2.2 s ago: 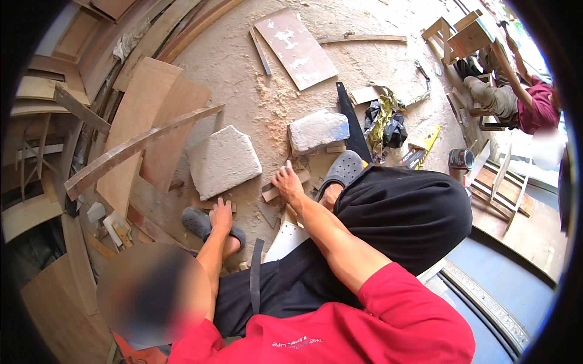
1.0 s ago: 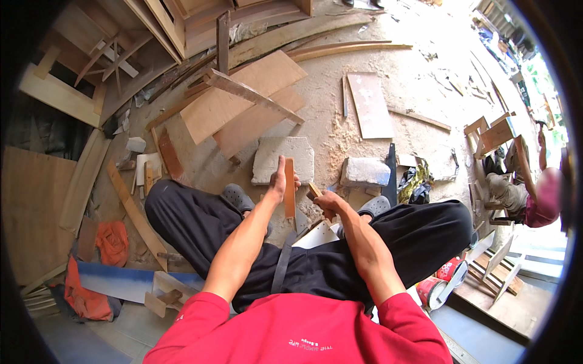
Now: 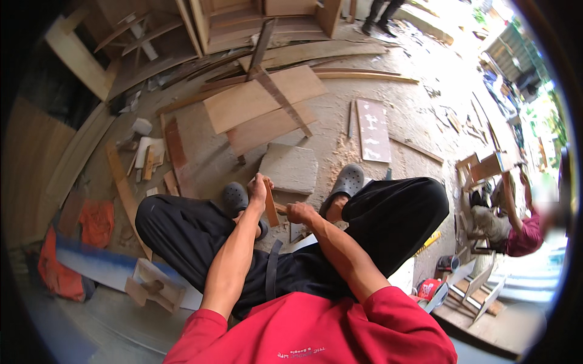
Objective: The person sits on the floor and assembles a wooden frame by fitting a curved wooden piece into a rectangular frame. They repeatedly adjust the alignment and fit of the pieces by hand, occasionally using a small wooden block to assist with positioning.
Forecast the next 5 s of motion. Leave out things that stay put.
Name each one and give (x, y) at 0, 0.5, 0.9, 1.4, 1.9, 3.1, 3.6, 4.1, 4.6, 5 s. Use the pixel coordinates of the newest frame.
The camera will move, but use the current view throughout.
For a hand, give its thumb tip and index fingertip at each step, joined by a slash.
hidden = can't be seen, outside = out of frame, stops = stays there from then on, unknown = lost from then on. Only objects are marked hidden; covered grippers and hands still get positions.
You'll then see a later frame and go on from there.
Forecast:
short orange-brown wood strip: (271, 202) (260, 211) (258, 208) (269, 222) hidden (252, 217) stops
small pale wood block: (282, 209) (269, 211) (279, 191) (270, 160) (264, 142) (236, 142) (234, 143) (232, 144) (287, 197) (286, 217)
plywood frame assembly with dark wooden legs: (266, 102) (266, 102) (266, 102) (266, 102) (266, 102) (266, 102) (260, 102) (258, 101) (249, 98) (249, 98)
left hand: (259, 174)/(267, 180) (248, 184)/(256, 190) (236, 183)/(249, 189) (257, 191)/(262, 201) (262, 193)/(262, 198) (216, 159)/(222, 165) (223, 133)/(225, 138) (223, 133)/(223, 138) (220, 113)/(209, 114) (256, 128)/(243, 117)
right hand: (287, 214)/(288, 211) (274, 215)/(275, 212) (280, 200)/(284, 196) (272, 170)/(282, 170) (275, 151)/(279, 146) (237, 147)/(240, 144) (235, 146)/(236, 145) (233, 148)/(235, 147) (287, 195)/(289, 193) (289, 152)/(296, 148)

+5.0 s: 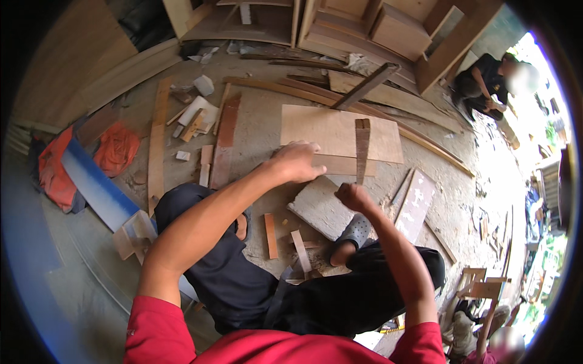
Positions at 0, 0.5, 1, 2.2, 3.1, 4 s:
plywood frame assembly with dark wooden legs: (341, 135) (346, 133) (347, 136) (339, 169) (339, 169) (345, 152)
left hand: (329, 169)/(321, 148) (336, 174)/(334, 153) (334, 165)/(331, 136) (340, 146)/(340, 134) (340, 147)/(323, 136) (328, 140)/(311, 125)
right hand: (340, 196)/(348, 195) (369, 176)/(375, 154) (360, 168)/(369, 160) (368, 207)/(366, 198) (368, 212)/(370, 192) (364, 187)/(368, 172)

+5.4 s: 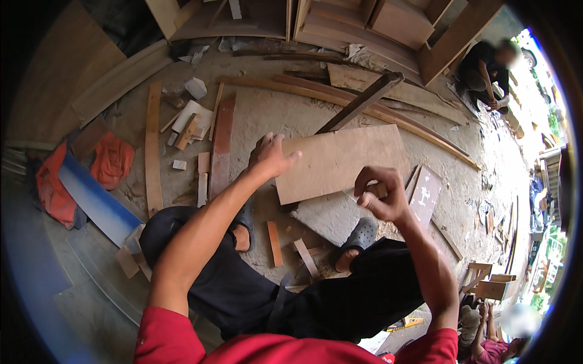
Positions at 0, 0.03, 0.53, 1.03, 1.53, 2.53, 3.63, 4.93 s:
plywood frame assembly with dark wooden legs: (339, 164) (338, 165) (342, 185) (342, 189) (337, 184) (283, 143) (197, 130) (243, 138)
left hand: (300, 156)/(279, 135) (300, 157)/(281, 137) (318, 174)/(299, 149) (336, 168)/(315, 153) (336, 150)/(312, 151) (279, 117)/(255, 103) (180, 110)/(164, 109) (261, 140)/(237, 123)
right hand: (354, 205)/(364, 193) (351, 211)/(363, 200) (338, 275)/(339, 250) (335, 270)/(339, 245) (349, 242)/(360, 222) (354, 235)/(362, 219) (338, 218)/(344, 204) (352, 218)/(359, 204)

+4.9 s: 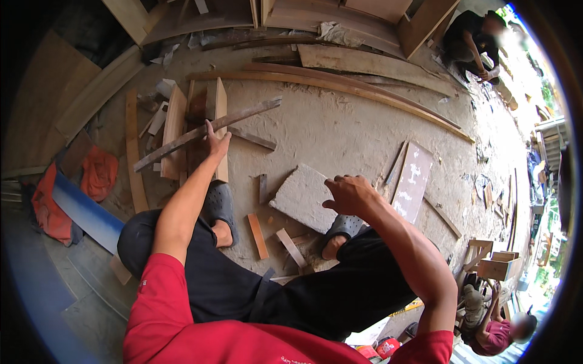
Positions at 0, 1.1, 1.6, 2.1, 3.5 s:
plywood frame assembly with dark wooden legs: (214, 133) (213, 120) stops
long pale rough-edged plank: (381, 66) (381, 66) (381, 66) (372, 67) (379, 134)
left hand: (230, 133)/(204, 119) (275, 85)/(269, 88) (311, 60)/(296, 63) (312, 62)/(298, 66) (332, 182)/(326, 162)
right hand: (327, 205)/(333, 188) (302, 174)/(313, 173) (300, 179)/(310, 175) (300, 180)/(309, 176) (390, 142)/(403, 125)

